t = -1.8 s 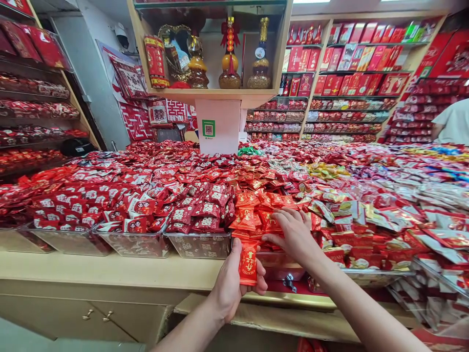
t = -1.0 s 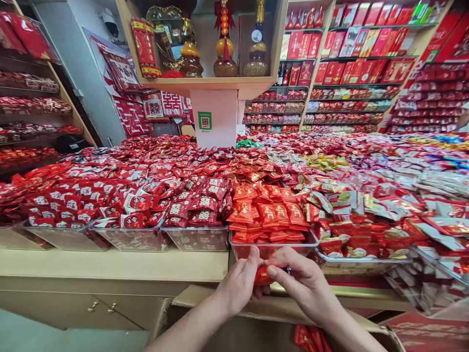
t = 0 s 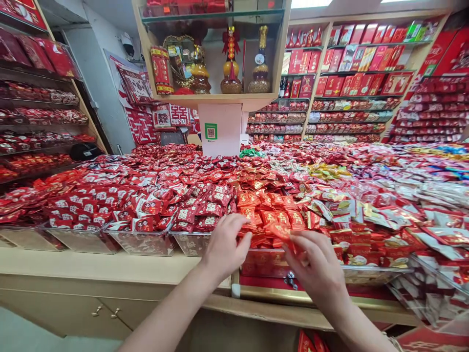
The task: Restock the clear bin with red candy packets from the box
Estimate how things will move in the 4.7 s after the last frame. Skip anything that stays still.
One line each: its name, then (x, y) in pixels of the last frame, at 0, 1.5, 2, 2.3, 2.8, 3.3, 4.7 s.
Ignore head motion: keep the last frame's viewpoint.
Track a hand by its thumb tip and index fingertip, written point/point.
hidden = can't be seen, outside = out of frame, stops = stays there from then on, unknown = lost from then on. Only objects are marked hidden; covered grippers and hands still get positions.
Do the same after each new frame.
red candy packet with gold lettering: hidden hidden hidden hidden (288, 301) (291, 282) (279, 209)
red candy packet with gold lettering: hidden hidden hidden hidden (270, 269) (271, 271) (247, 252)
left hand: (251, 233)/(254, 222) outside outside (302, 318)/(307, 311) (277, 269)/(276, 255) (288, 282)/(280, 253) (250, 250)/(254, 244)

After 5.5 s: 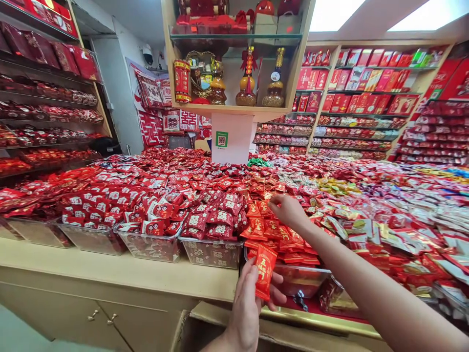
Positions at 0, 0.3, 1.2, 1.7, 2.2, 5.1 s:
red candy packet with gold lettering: (264, 270) (283, 279) (289, 278) (285, 234) hidden hidden
left hand: (256, 265)/(269, 263) (272, 269)/(282, 265) (296, 286)/(289, 272) (290, 258)/(293, 242) (284, 237)/(290, 227) (285, 275)/(293, 276)
right hand: (270, 206)/(270, 211) (292, 265)/(289, 270) (303, 300)/(301, 275) (320, 253)/(316, 256) (307, 240)/(304, 239) (313, 348)/(297, 341)

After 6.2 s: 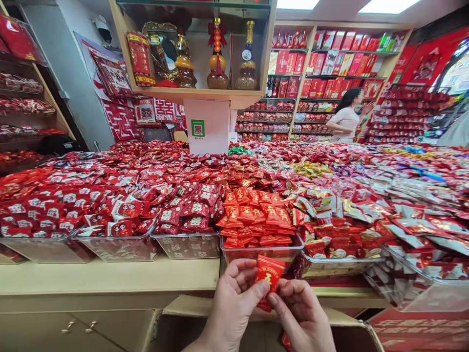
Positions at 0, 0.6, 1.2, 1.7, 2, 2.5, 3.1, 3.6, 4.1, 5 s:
red candy packet with gold lettering: (268, 280) (288, 215) hidden hidden hidden hidden hidden hidden hidden hidden
red candy packet with gold lettering: hidden hidden hidden hidden hidden outside (299, 333) (279, 252) (232, 229) (235, 240)
left hand: (268, 278)/(256, 266) (268, 288)/(265, 287) outside unknown
right hand: (272, 299)/(280, 296) (289, 218)/(287, 221) (294, 294)/(287, 290) outside/(271, 341) unknown

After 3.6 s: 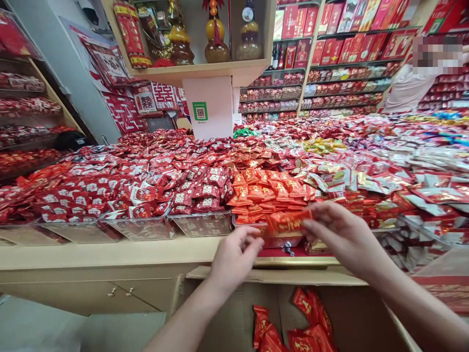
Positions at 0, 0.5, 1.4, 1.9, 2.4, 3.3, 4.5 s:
red candy packet with gold lettering: (288, 222) (241, 205) (244, 214) (255, 226) (257, 234) (258, 239) (240, 211)
left hand: (262, 241)/(262, 235) (231, 225)/(233, 213) (236, 221)/(240, 223) (245, 229)/(249, 229) (255, 235)/(254, 224) (264, 243)/(268, 232) (234, 223)/(234, 206)
right hand: (301, 223)/(303, 218) (244, 203)/(237, 198) (246, 204)/(251, 210) (262, 215)/(267, 215) (261, 226)/(267, 223) (262, 227)/(265, 217) (248, 201)/(247, 199)

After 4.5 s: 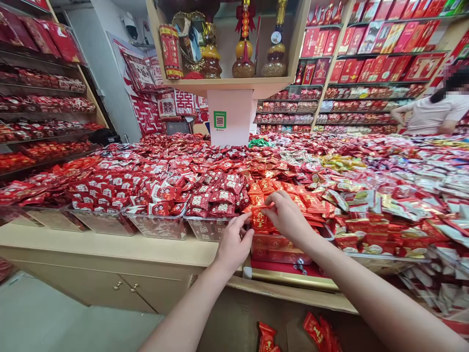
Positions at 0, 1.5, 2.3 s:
red candy packet with gold lettering: (258, 218) (277, 218) hidden
left hand: (251, 230)/(252, 213) (271, 229)/(275, 217) (267, 231)/(268, 217)
right hand: (267, 209)/(266, 207) (284, 221)/(282, 211) (294, 282)/(291, 285)

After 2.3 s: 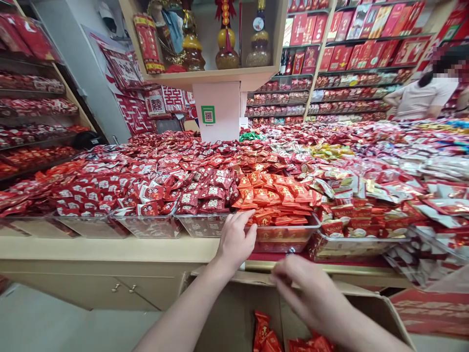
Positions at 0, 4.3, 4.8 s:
left hand: (255, 224)/(256, 210) (246, 207)/(247, 200) (252, 216)/(247, 198)

